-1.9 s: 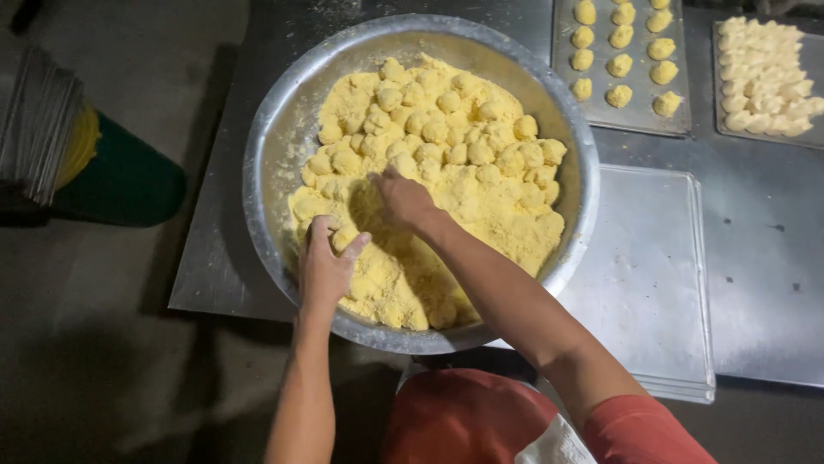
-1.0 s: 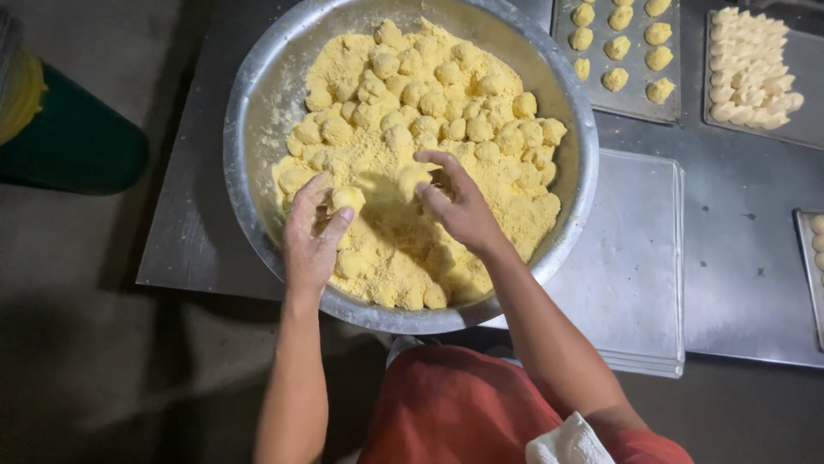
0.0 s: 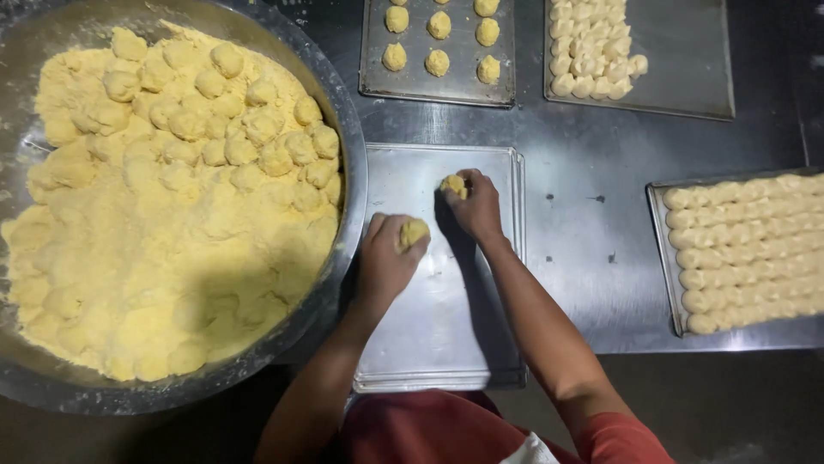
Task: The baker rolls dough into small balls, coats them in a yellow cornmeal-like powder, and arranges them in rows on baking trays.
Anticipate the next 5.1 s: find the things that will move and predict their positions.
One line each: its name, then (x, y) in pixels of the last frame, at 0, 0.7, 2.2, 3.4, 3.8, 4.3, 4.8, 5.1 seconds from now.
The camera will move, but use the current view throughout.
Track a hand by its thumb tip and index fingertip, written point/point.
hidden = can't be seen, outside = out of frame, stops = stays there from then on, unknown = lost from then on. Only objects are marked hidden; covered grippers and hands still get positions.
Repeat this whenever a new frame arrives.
yellow coated dough ball: (412, 233) (421, 153) stops
yellow coated dough ball: (453, 187) (462, 156) stops
yellow coated dough ball: (358, 222) (480, 184) (519, 158) stops
yellow coated dough ball: hidden hidden hidden (210, 183) (109, 294) (214, 241) (443, 216) (448, 184)
yellow coated dough ball: hidden hidden hidden (320, 131) (299, 171) (271, 228) (488, 197) (488, 190)
left hand: (423, 239)/(407, 222) (399, 184)/(374, 170) unknown
right hand: (448, 193)/(460, 178) (474, 192)/(475, 168) (438, 146)/(447, 123) (322, 139)/(324, 120) (311, 170)/(327, 146) (259, 240)/(272, 208) (477, 200)/(498, 186) (482, 199)/(502, 177)

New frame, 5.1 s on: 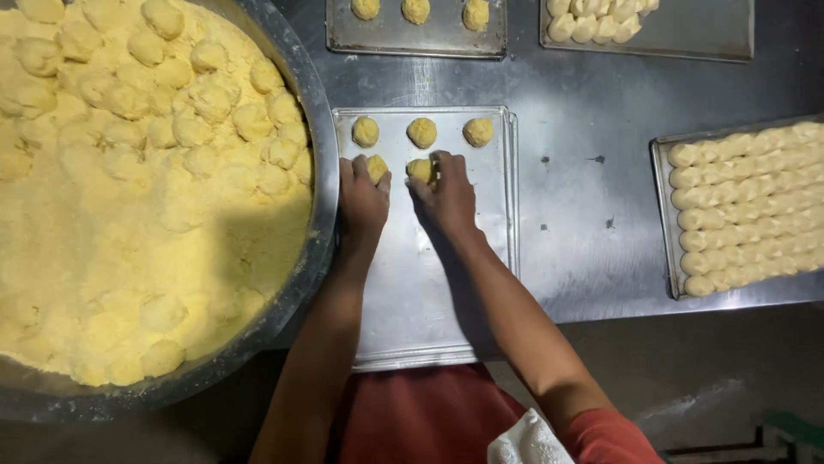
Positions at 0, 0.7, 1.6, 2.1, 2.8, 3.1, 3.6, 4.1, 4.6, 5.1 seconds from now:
yellow coated dough ball: hidden (462, 168) (480, 164) stops
yellow coated dough ball: hidden hidden hidden hidden outside (19, 233) (47, 253) (385, 271) (397, 219) (397, 218)
yellow coated dough ball: hidden hidden hidden hidden hidden (169, 160) (350, 203) (459, 240) (441, 217) (448, 217)
yellow coated dough ball: hidden hidden hidden hidden hidden hidden (384, 227) (431, 223) (466, 221) (489, 210)
left hand: (388, 178)/(361, 160) (287, 347)/(278, 325) (147, 426)/(138, 417) (174, 135)/(149, 82) outside/(5, 176) (23, 236)/(28, 197) (38, 243)/(53, 224) (396, 277)/(386, 251) (410, 226)/(387, 199) (457, 234)/(449, 201)
right hand: (412, 181)/(432, 158) (445, 180)/(465, 149) (306, 162)/(297, 143) (255, 166)/(248, 133) (231, 132)/(220, 101) (162, 161)/(176, 141) (353, 207)/(352, 183) (452, 248)/(468, 225) (447, 236)/(465, 210) (482, 221)/(501, 198)

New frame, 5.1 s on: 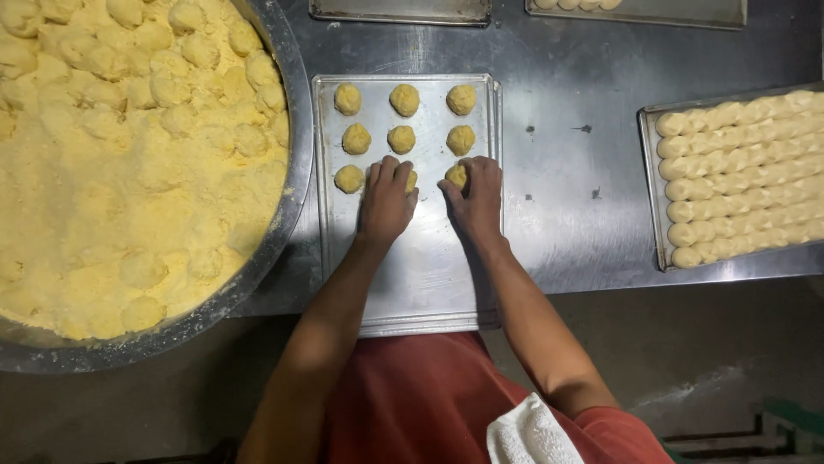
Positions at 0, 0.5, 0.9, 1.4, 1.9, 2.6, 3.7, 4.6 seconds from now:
left hand: (417, 198)/(409, 163) (384, 199)/(359, 163) (370, 180)/(349, 154) (213, 330)/(211, 300) outside (60, 204)/(43, 156) outside (27, 244)/(44, 206)
right hand: (443, 185)/(461, 161) (439, 185)/(467, 157) (392, 182)/(398, 156) (218, 146)/(205, 105) (106, 61)/(121, 40) (109, 152)/(99, 131) (101, 216)/(92, 178) (150, 229)/(152, 170)

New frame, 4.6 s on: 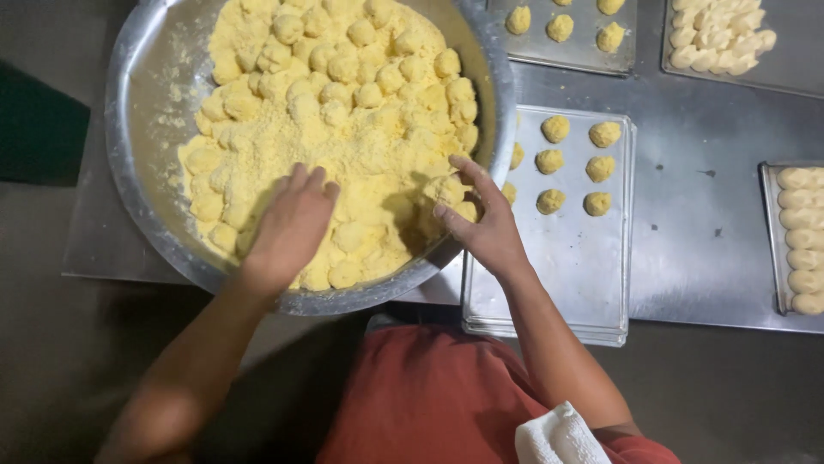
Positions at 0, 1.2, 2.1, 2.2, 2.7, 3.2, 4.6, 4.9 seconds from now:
yellow coated dough ball: hidden (328, 204) (522, 262) (522, 252) (507, 242) stops
yellow coated dough ball: (447, 191) (360, 197) (569, 255) (567, 252) (551, 248) (556, 250) (555, 237) (555, 237)
yellow coated dough ball: (463, 213) hidden hidden hidden hidden (620, 268) (600, 234) (600, 234)
left hand: (306, 214)/(321, 186) (337, 225)/(318, 178) (538, 274)/(537, 246) (540, 266)/(537, 242) (540, 252)/(526, 229) (577, 263)/(570, 239) (530, 260)/(518, 223) (530, 278)/(518, 247)
right hand: (437, 211)/(450, 165) (354, 215)/(359, 174) (566, 258)/(584, 243) (568, 259)/(586, 242) (559, 255)/(578, 239) (622, 279)/(631, 250) (607, 220)/(620, 199) (593, 240)/(608, 213)

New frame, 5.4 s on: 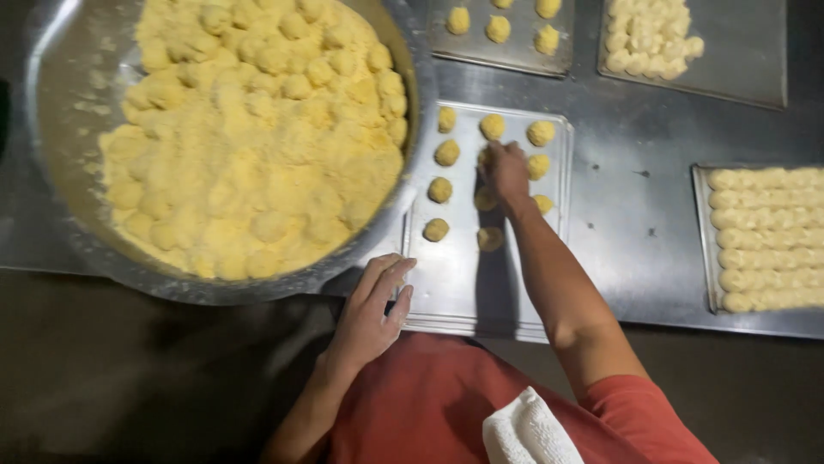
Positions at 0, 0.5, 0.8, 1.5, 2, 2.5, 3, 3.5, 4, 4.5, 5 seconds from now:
yellow coated dough ball: hidden hidden hidden hidden hidden hidden (201, 180) (195, 186) (193, 173) (189, 148) (425, 261)
yellow coated dough ball: hidden hidden hidden hidden (297, 175) (303, 155) (292, 162) (290, 168) (292, 171) (223, 145) (492, 266)
left hand: (408, 288)/(411, 259) (179, 210)/(162, 184) (207, 238)/(225, 220) (213, 206)/(208, 202) (223, 228)/(222, 186) (216, 210)/(220, 174) (215, 192)/(202, 169) (212, 207)/(205, 172) (209, 186)/(197, 162) (203, 165)/(182, 142) (423, 273)/(422, 248)
right hand: (485, 164)/(489, 148) (322, 172)/(313, 148) (261, 200)/(253, 183) (252, 237)/(244, 217) (295, 184)/(292, 172) (290, 172)/(309, 142) (297, 173)/(303, 147) (291, 182)/(303, 152) (290, 180)/(305, 161) (235, 142)/(251, 124) (484, 271)/(500, 253)

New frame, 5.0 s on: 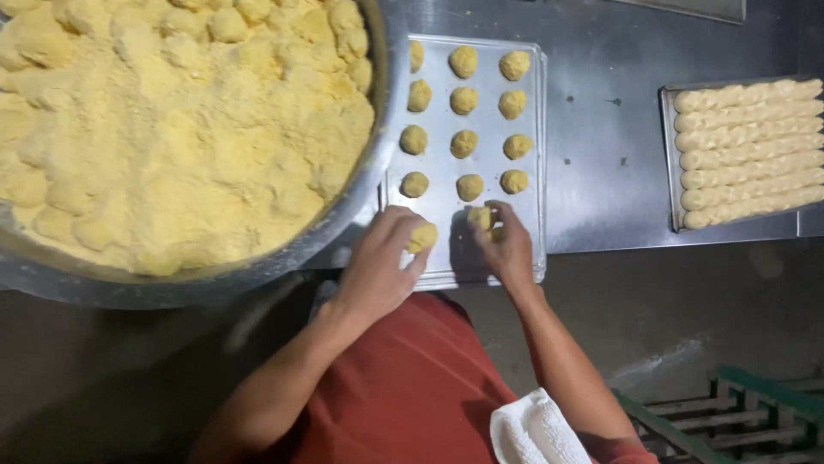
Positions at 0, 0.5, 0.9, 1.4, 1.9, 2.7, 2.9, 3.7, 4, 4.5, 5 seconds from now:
yellow coated dough ball: (470, 187) (470, 187) (470, 187) (464, 177) (463, 163) (465, 181) stops
yellow coated dough ball: (514, 182) (514, 182) (514, 182) (514, 182) (517, 157) (508, 185) stops
yellow coated dough ball: (421, 236) (427, 239) (415, 233) (401, 226) stops
yellow coated dough ball: (480, 218) (468, 231) stops
left hand: (418, 246)/(414, 221) (432, 249)/(425, 225) (455, 241)/(440, 210) (481, 211)/(474, 177) (471, 183)/(472, 147) unknown
right hand: (473, 225)/(485, 203) (487, 245)/(495, 231) (507, 237)/(522, 213) (526, 189)/(536, 165) (508, 157)/(524, 134) (508, 89)/(518, 69) (506, 87)/(508, 79) (544, 243)/(538, 236) (545, 254)/(537, 248) (533, 248)/(534, 243) (511, 257)/(520, 248)

